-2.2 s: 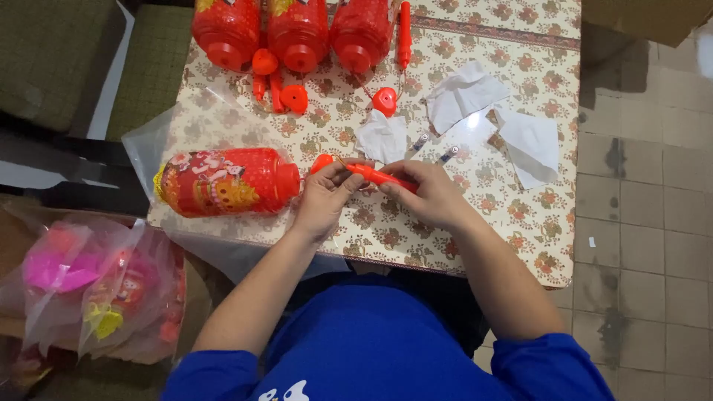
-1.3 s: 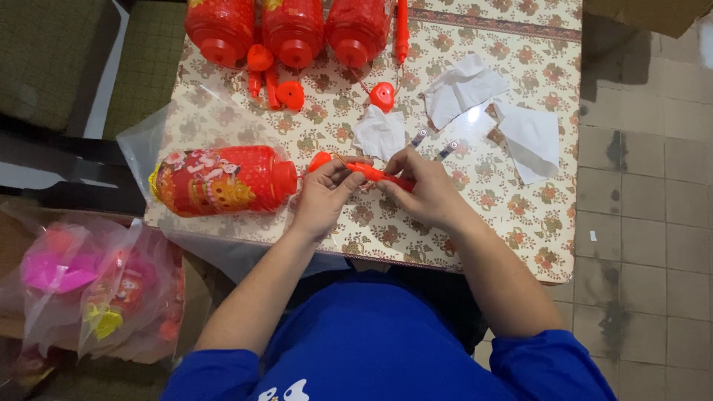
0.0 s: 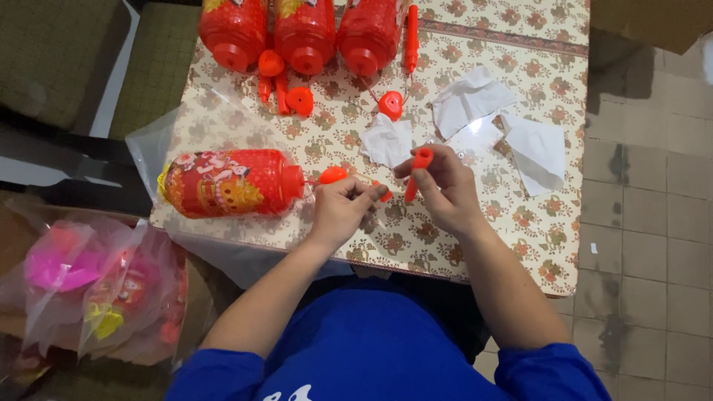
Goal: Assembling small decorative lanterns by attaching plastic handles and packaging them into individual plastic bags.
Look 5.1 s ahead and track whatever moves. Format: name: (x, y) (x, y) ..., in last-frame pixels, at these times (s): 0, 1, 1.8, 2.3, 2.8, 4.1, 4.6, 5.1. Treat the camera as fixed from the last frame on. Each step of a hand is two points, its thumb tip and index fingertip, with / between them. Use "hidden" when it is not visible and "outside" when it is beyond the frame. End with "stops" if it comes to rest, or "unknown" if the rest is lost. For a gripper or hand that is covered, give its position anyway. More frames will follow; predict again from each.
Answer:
red handle tube: (418, 173) (387, 192) (392, 195) (391, 193) (386, 183) (387, 194) (395, 182) (420, 172)
small red handle cap: (383, 194) hidden hidden hidden hidden hidden hidden (369, 169)
blue and white battery: (452, 158) (448, 154) (422, 187) (410, 186) hidden hidden hidden hidden
blue and white battery: (420, 152) (420, 152) (420, 152) (420, 152) hidden (403, 183) (417, 171) (401, 172)
left hand: (390, 188)/(379, 200) (394, 205)/(390, 191) (397, 207)/(398, 191) (396, 207)/(395, 189) (391, 199)/(388, 183) (396, 207)/(394, 194) (399, 203)/(389, 180) (380, 190)/(383, 178)
right hand: (413, 173)/(409, 153) (435, 161)/(437, 152) (410, 193)/(414, 175) (404, 186)/(398, 164) (386, 179)/(376, 168) (395, 185)/(399, 170) (392, 182)/(390, 167) (413, 168)/(412, 159)

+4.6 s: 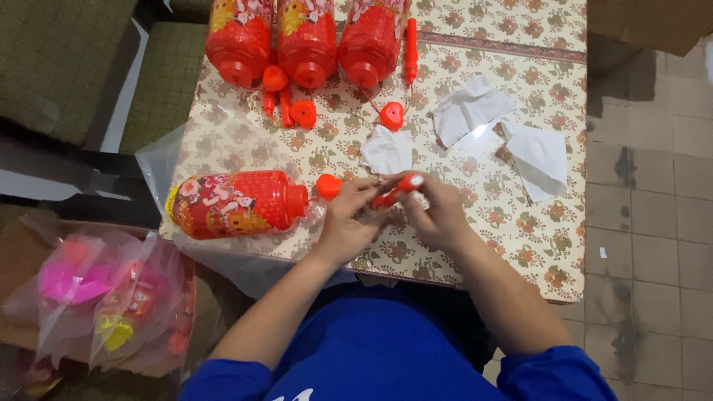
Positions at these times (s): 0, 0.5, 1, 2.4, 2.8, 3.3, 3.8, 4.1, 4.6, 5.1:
red decorated lantern: (237, 204) (237, 204) (237, 188) (236, 208) (240, 196) stops
red handle tube: (397, 192) (421, 181) (393, 192) (389, 188) stops
red heart-shaped lantern piece: (329, 186) (329, 186) (331, 170) (328, 175) (335, 165) (331, 168) stops
blue and white battery: (416, 182) (400, 182) (387, 182) hidden hidden hidden hidden hidden hidden hidden
left hand: (401, 212)/(390, 189) (383, 200)/(385, 188) (373, 172)/(373, 169) (373, 181)/(372, 170) (374, 177)/(380, 161) (381, 184)/(379, 177) (381, 181)/(385, 169) (375, 179)/(381, 168) stops
right hand: (394, 191)/(391, 177) (414, 177)/(413, 168) (387, 198)/(385, 186) (383, 192)/(384, 187) (381, 193)/(380, 193) (379, 202)/(390, 189) (375, 208)/(386, 197) (375, 206)/(382, 191) (381, 205)/(388, 195) (382, 199)/(388, 195)

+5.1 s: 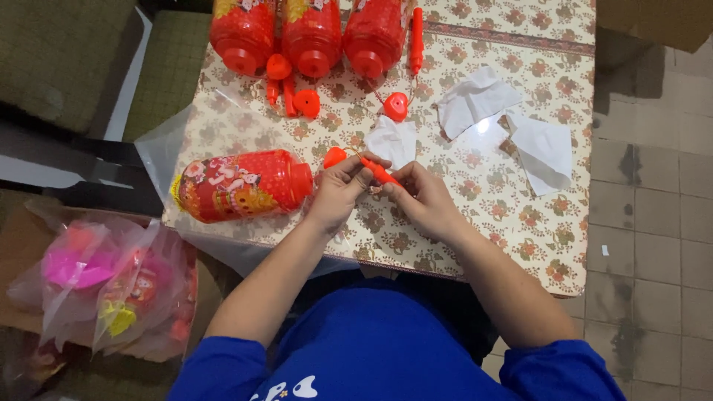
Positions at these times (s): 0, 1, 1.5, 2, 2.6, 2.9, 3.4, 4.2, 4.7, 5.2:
red handle tube: (389, 180) (389, 182) (388, 180) (385, 181) (388, 183) (387, 184) (398, 198) stops
left hand: (377, 167)/(382, 155) (373, 166)/(379, 156) (376, 168)/(381, 157) (377, 167)/(380, 156) (381, 172)/(383, 161) (382, 174)/(386, 163) (377, 172)/(386, 162) (379, 176)/(388, 168) stops
right hand: (384, 187)/(390, 183) (378, 194)/(386, 179) (385, 186)/(387, 188) (391, 179)/(386, 193) (379, 191)/(385, 180) (387, 187)/(386, 194) (392, 177)/(375, 191) (391, 184)/(394, 198) stops

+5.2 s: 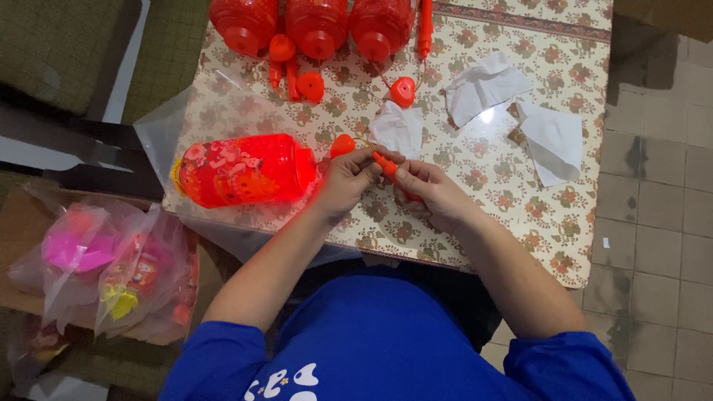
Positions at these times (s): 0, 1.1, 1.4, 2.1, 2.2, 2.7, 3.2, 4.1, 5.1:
right hand: (392, 166)/(397, 183) (393, 166)/(399, 184) (392, 164)/(397, 182) (394, 169)/(399, 184) (394, 168)/(400, 184) (392, 166)/(397, 183) (396, 155)/(381, 172) (393, 156)/(388, 180) (392, 158)/(392, 182)

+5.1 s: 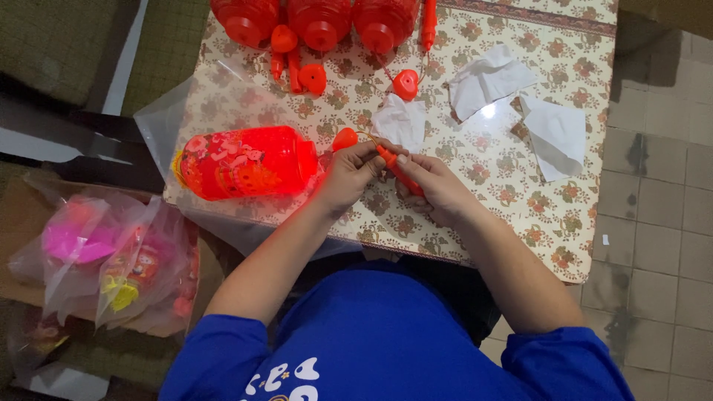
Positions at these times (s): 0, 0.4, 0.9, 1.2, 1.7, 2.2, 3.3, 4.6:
red handle tube: (405, 177) (406, 178) (406, 178) (405, 178) (405, 176) (399, 166) (406, 178) (401, 161)
left hand: (393, 156)/(401, 145) (390, 154)/(399, 143) (391, 155)/(399, 143) (393, 153)/(401, 141) (393, 155)/(399, 144) (385, 149)/(391, 137) (381, 148)/(385, 138) (393, 155)/(393, 138)
right hand: (394, 151)/(394, 176) (395, 152)/(395, 176) (394, 154)/(396, 178) (395, 155)/(395, 178) (393, 157)/(396, 177) (397, 156)/(390, 183) (406, 162)/(388, 172) (401, 161)/(392, 161)

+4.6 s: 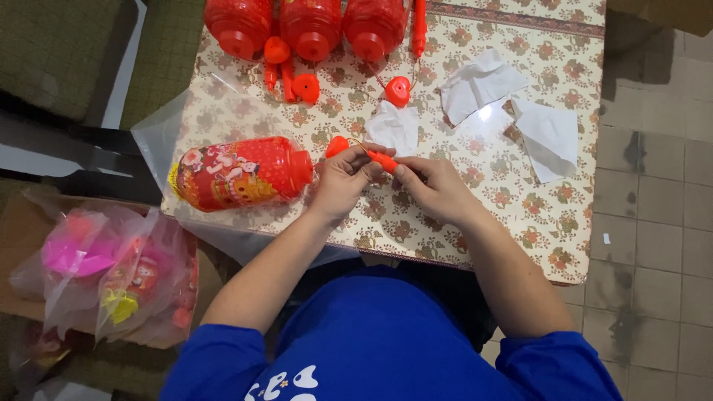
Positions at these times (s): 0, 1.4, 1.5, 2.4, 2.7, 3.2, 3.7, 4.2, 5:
red handle tube: (396, 168) (401, 171) (402, 171) (403, 171) (399, 165) (397, 165) (396, 164) (425, 143) (416, 135)
small red handle cap: (373, 156) (373, 156) (373, 156) (374, 158) (372, 155) (373, 156) (373, 155) (387, 163) (383, 147)
left hand: (388, 162)/(387, 145) (386, 163)/(382, 149) (385, 163)/(381, 150) (391, 167)/(384, 152) (390, 165)/(381, 150) (389, 164)/(380, 150) (390, 162)/(382, 152) (387, 158)/(388, 166) (373, 155)/(376, 145)
right hand: (396, 168)/(387, 168) (389, 179)/(396, 165) (389, 180)/(396, 165) (392, 175)/(402, 160) (391, 167)/(392, 158) (392, 169)/(389, 157) (394, 170)/(391, 158) (416, 149)/(422, 137) (438, 143)/(443, 139)

